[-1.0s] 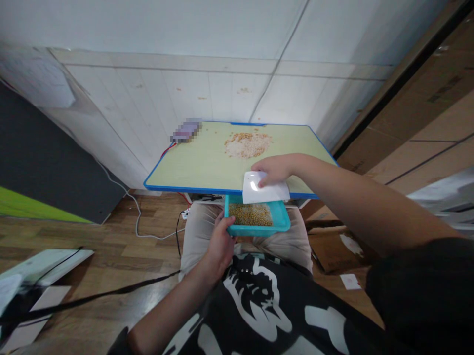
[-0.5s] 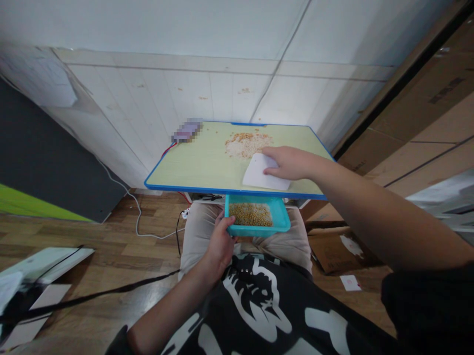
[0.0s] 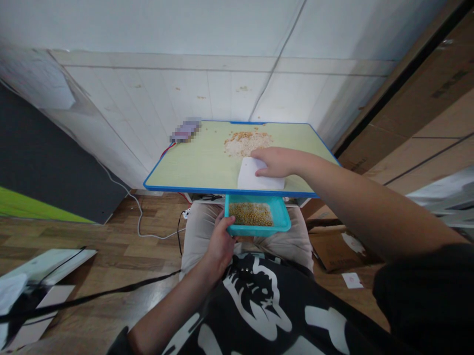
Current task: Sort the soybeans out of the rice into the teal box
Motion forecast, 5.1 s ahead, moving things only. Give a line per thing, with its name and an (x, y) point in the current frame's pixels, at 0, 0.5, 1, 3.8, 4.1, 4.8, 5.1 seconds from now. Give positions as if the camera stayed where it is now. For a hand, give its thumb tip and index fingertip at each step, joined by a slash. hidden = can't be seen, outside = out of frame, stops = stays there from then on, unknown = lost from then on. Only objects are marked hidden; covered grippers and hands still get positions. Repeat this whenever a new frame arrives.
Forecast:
teal plastic box: (257, 215) (258, 215) (258, 218) (260, 226) (263, 224) (266, 220) (265, 220)
white scraper card: (260, 176) (263, 175) (268, 175) (282, 138) (293, 143) (301, 142) (332, 148)
left hand: (234, 217)/(232, 207) (235, 217)/(232, 208) (236, 221)/(233, 214) (238, 222)/(231, 214) (242, 223)/(235, 214) (244, 223)/(240, 213) (244, 223)/(239, 215)
right hand: (256, 175)/(251, 164) (260, 175)/(254, 163) (274, 175)/(272, 168) (294, 136)/(286, 140) (307, 142)/(299, 146) (304, 143)/(298, 141) (328, 145)/(322, 146)

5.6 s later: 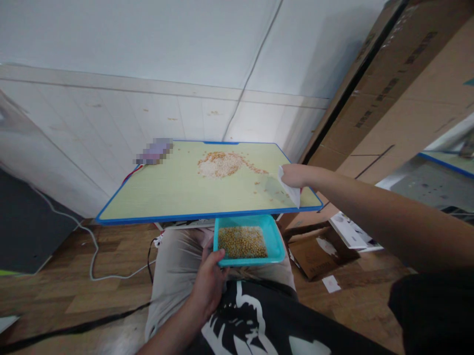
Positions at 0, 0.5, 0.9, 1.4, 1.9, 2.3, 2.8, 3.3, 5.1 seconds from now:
white scraper card: (290, 186) (277, 188) (266, 190) (232, 170) (220, 176) (224, 180) (235, 182) (193, 204) (246, 180)
small bunch of soybeans: (273, 191) (265, 196) (257, 201) (235, 208) stops

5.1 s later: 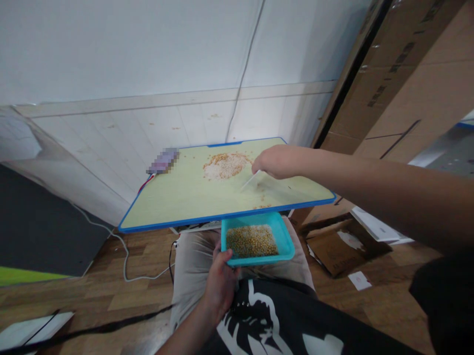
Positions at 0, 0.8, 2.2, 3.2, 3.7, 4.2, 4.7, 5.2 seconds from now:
white scraper card: (251, 179) (270, 173) (264, 185) (262, 190) (262, 193) (262, 193) (263, 193) (250, 191)
right hand: (264, 172)/(254, 177) (266, 174)/(263, 171) (257, 188)/(254, 186) (254, 197)/(253, 194) (254, 202)/(252, 197) (256, 201)/(254, 195) (256, 201)/(255, 195) (247, 196)/(244, 191)

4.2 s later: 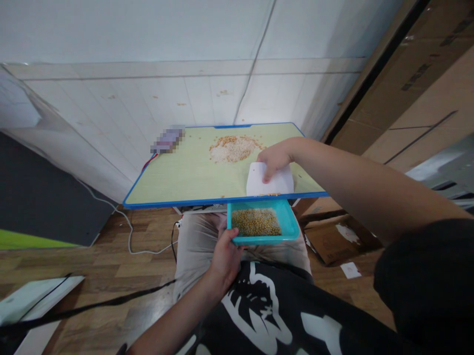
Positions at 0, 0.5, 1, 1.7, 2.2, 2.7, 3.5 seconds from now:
teal plastic box: (262, 221) (261, 222) (259, 222) (244, 223) (245, 227) (246, 227) (254, 221)
white scraper card: (270, 179) (271, 179) (258, 176) (247, 180) (264, 185) (264, 196) (274, 181)
left hand: (239, 228)/(235, 219) (239, 228)/(237, 219) (236, 230)/(231, 220) (221, 235)/(216, 223) (217, 238)/(218, 228) (217, 232)/(224, 225) (232, 222)/(235, 216)
right hand: (263, 187)/(260, 181) (263, 187)/(262, 181) (255, 182)/(251, 177) (244, 184)/(241, 179) (270, 185)/(270, 189) (278, 206)/(264, 196) (295, 183)/(277, 182)

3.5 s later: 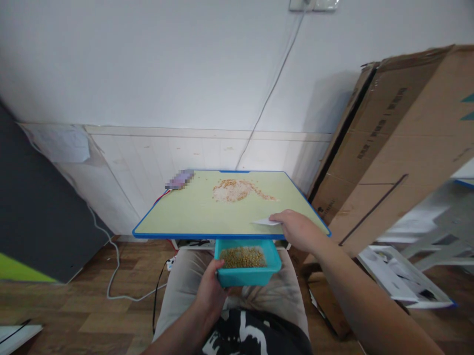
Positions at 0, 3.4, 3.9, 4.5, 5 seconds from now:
white scraper card: (267, 222) (264, 186) (264, 191) (264, 196) (262, 198)
right hand: (284, 225)/(269, 222) (271, 186)/(268, 191) (272, 192)/(269, 197) (275, 197)/(269, 200) (276, 200)/(268, 201)

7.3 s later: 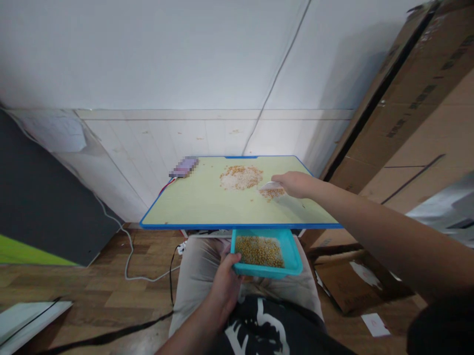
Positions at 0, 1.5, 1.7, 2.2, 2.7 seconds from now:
teal plastic box: hidden (200, 250) (206, 249) (213, 249) (226, 246)
white scraper card: (271, 186) (197, 218) (205, 217) (207, 205) (247, 195)
right hand: (284, 187)/(275, 186) (211, 208)/(201, 216) (221, 210)/(212, 216) (219, 200)/(210, 201) (251, 188)/(244, 189)

